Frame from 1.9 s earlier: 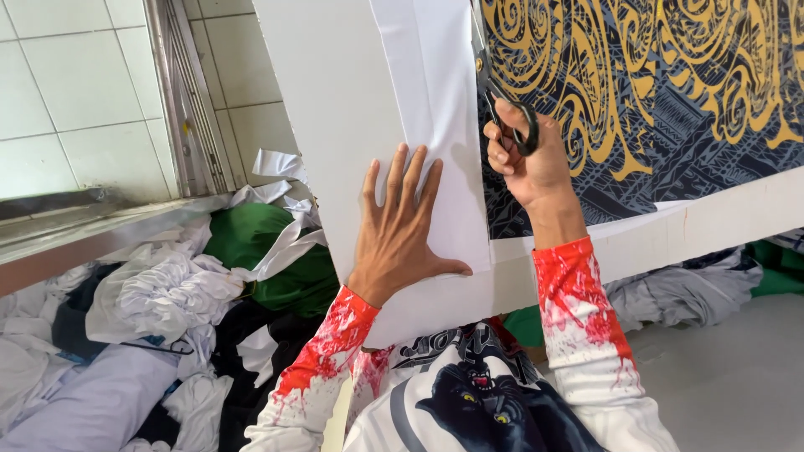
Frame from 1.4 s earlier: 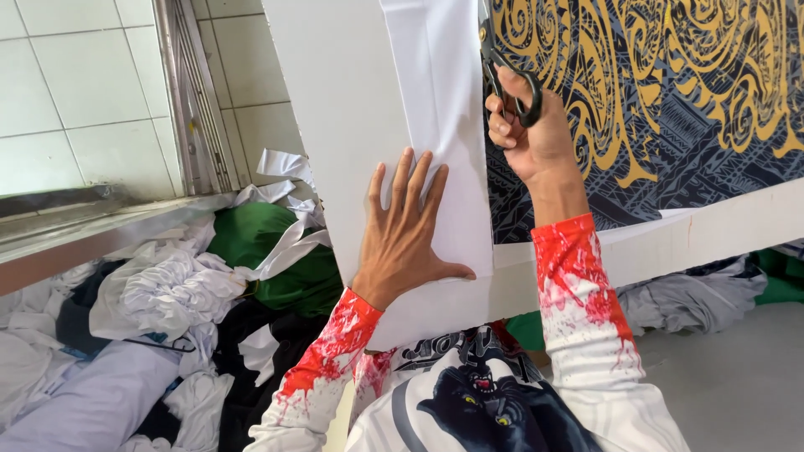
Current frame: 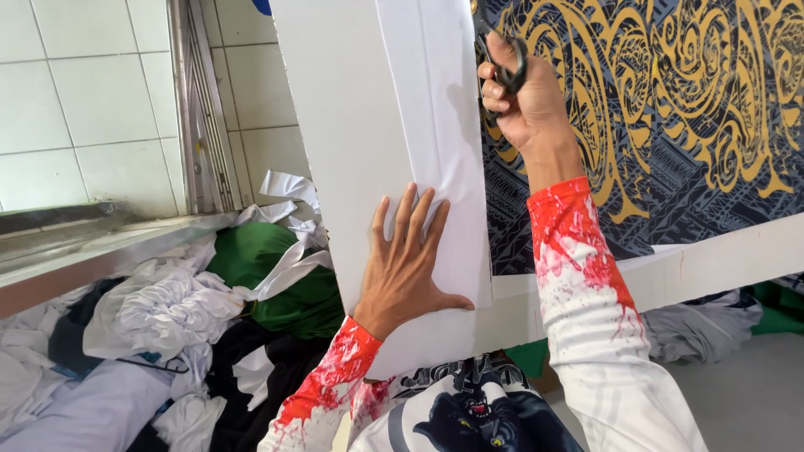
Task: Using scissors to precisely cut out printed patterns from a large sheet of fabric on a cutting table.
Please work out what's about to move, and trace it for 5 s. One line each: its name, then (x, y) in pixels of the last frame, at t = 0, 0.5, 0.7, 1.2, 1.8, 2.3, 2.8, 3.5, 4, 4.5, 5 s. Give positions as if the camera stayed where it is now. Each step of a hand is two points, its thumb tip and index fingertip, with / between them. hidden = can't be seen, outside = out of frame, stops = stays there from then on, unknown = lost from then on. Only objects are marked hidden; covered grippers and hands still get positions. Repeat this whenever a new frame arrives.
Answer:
black-handled scissors: (491, 41) (493, 18) (492, 16) outside outside outside outside (502, 212) (617, 330) (662, 332) (680, 321)
white fabric strip: (440, 132) (440, 132) (440, 132) (440, 132) (440, 132) (440, 132) (440, 132) (340, 190) (292, 225) (292, 225) hidden
left hand: (473, 310)/(445, 202) (473, 310)/(444, 202) (474, 310)/(445, 202) (473, 309)/(444, 201) (472, 308)/(442, 199) (471, 307)/(442, 200) (474, 302)/(441, 200) (241, 232)/(242, 235) (530, 228)/(538, 165) (532, 257)/(542, 165) outside
right hand: (490, 40)/(498, 57) (492, 11)/(491, 23) (489, 13)/(493, 23) outside/(493, 4) outside outside outside (498, 259)/(508, 211) (592, 359)/(616, 332) (632, 363)/(661, 337) (659, 360)/(682, 329)

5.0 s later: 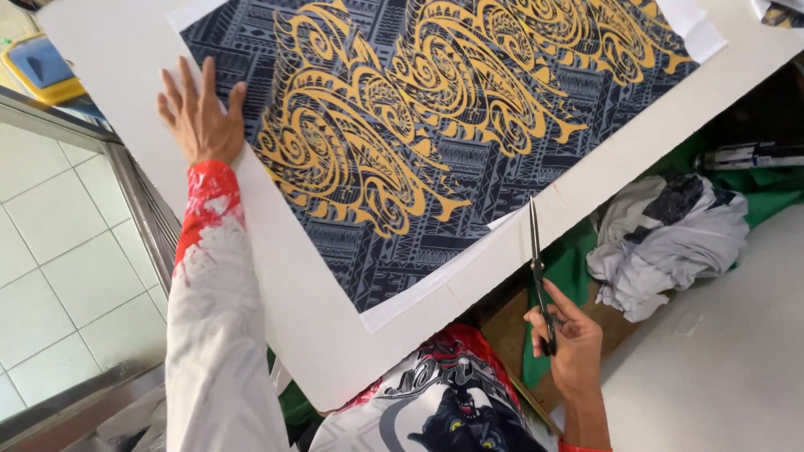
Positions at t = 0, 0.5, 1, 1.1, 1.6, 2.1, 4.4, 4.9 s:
black-handled scissors: (538, 276) (550, 297) (576, 261) (600, 216) (741, 83) (756, 24) hidden outside
large navy and gold printed fabric sheet: (440, 100) (440, 100) (440, 100) (440, 100) (440, 100) (453, 94) hidden (459, 117)
left hand: (244, 82)/(208, 58) (271, 145)/(226, 126) (468, 206)/(469, 199) (421, 145)/(425, 136) (499, 205)/(502, 197) (358, 70)/(335, 45) (324, 224)/(297, 230) (280, 30)/(241, 8)
right hand: (531, 319)/(546, 282) (565, 342)/(561, 302) (570, 301)/(582, 264) (575, 251)/(587, 231) (699, 97)/(732, 90) (708, 34)/(748, 29) unknown

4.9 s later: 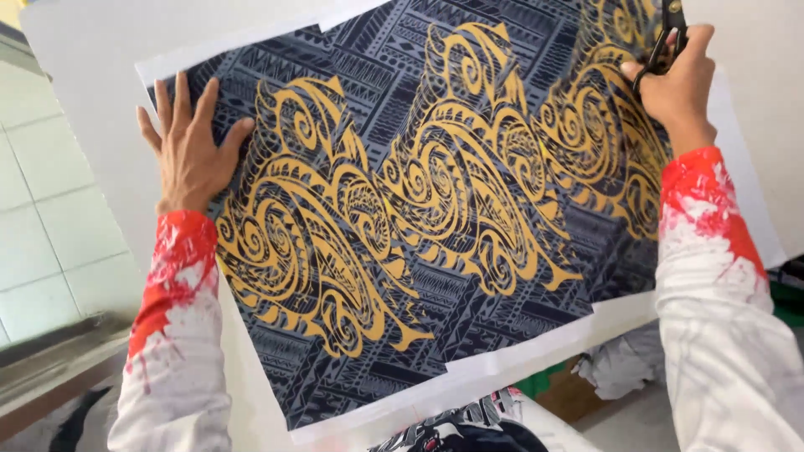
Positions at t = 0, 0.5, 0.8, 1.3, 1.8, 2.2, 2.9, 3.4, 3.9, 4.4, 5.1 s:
black-handled scissors: (666, 35) (678, 59) (692, 231) (697, 292) (491, 434) outside (470, 420) (477, 428) (472, 417) (469, 409) (460, 387)
large navy and gold printed fabric sheet: (459, 195) (467, 194) (451, 236) stops
left hand: (247, 117)/(212, 75) (217, 146)/(157, 99) (289, 362)/(213, 332) (335, 422)/(270, 377) (332, 425)/(260, 384) (334, 424)/(267, 381) (337, 423)/(267, 378) (334, 420)/(283, 397) (440, 413)/(441, 391) stops
right hand: (628, 58)/(679, 47) (651, 60)/(678, 86) (642, 246)/(690, 235) (640, 306)/(684, 302) outside/(502, 437) outside outside/(480, 433) outside/(487, 442) outside/(480, 428) outside/(479, 423) (469, 444)/(473, 404)

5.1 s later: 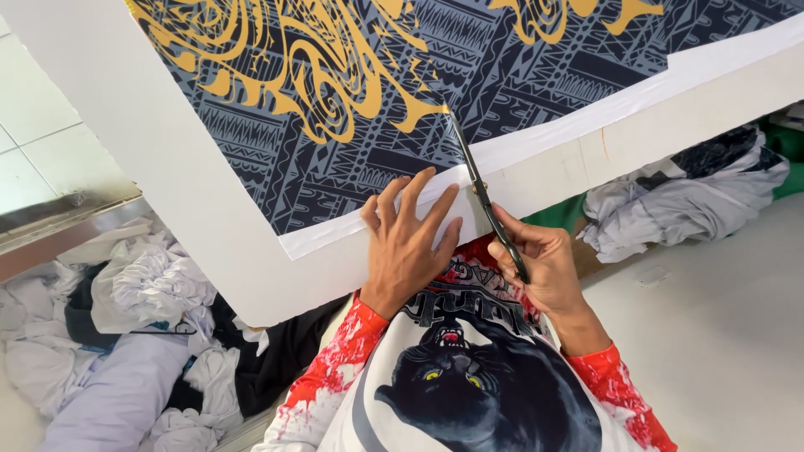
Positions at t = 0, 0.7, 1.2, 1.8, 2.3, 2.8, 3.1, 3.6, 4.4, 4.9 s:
black-handled scissors: (481, 192) (474, 157) (463, 134) (456, 111) (446, 79) (443, 78) (436, 59) (442, 62) (432, 39) (425, 16)
left hand: (456, 218)/(456, 191) (455, 217)/(456, 190) (454, 215)/(455, 189) (453, 212)/(455, 187) (465, 216)/(459, 172) (465, 211)/(460, 169) stops
right hand: (490, 251)/(496, 212) (489, 217)/(488, 179) (479, 194)/(477, 157) (465, 169)/(467, 129) (463, 139)/(462, 106) (454, 141)/(458, 102) (457, 119)/(454, 86) (463, 118)/(457, 88) (449, 84)/(444, 54) (440, 58)/(434, 31)

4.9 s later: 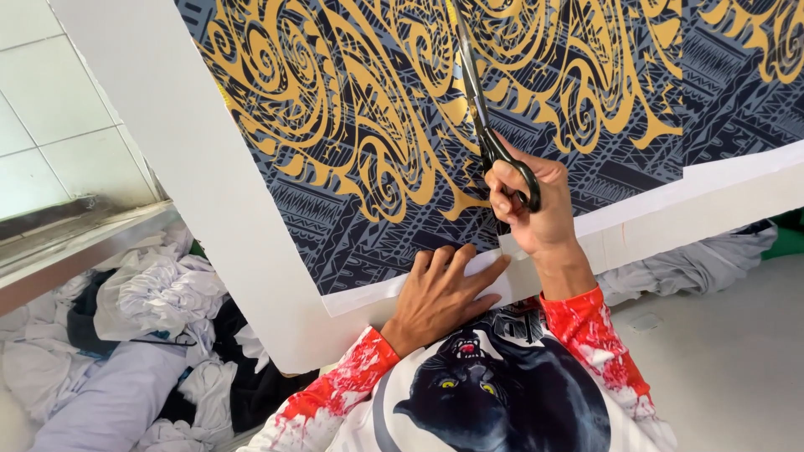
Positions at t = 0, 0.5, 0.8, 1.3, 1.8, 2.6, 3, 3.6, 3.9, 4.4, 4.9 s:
black-handled scissors: (484, 128) (477, 111) (474, 97) (468, 77) (464, 68) (463, 35) (453, 20) outside outside outside outside
right hand: (495, 167)/(489, 138) (490, 157)/(487, 127) (486, 138)/(482, 113) (479, 118)/(477, 90) (473, 112)/(474, 80) (476, 66)/(483, 84) (463, 59)/(456, 33) (457, 19)/(455, 10) outside/(465, 3) outside outside

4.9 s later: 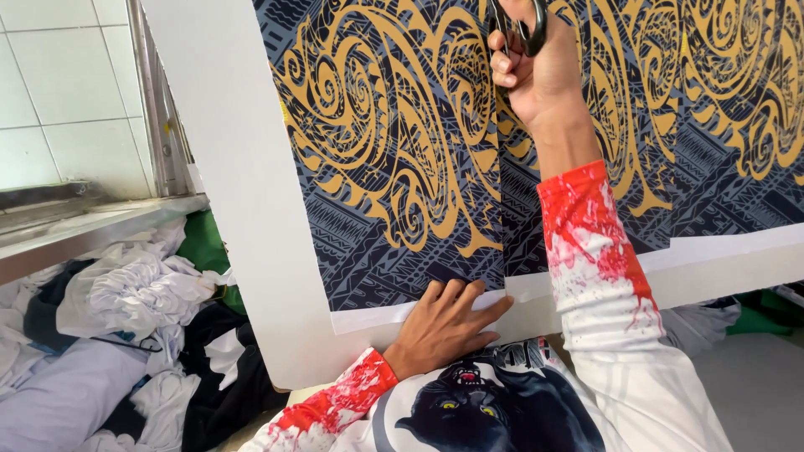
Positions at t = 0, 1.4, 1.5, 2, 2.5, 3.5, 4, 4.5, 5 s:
black-handled scissors: (515, 19) outside outside outside outside (593, 353) (607, 342) (617, 329) (551, 385)
small navy and gold printed fabric panel: hidden (390, 140) (390, 140) (390, 140) (390, 140) (327, 162) (151, 253) (163, 269) (163, 269)
left hand: (497, 333)/(508, 298) (495, 332)/(503, 297) (494, 331)/(503, 297) (493, 334)/(503, 298) (492, 338)/(505, 297) (340, 211)/(307, 157) (90, 282)/(102, 261) (312, 244)/(300, 229) (378, 256)/(328, 203)
right hand: (505, 1)/(504, 13) outside outside unknown

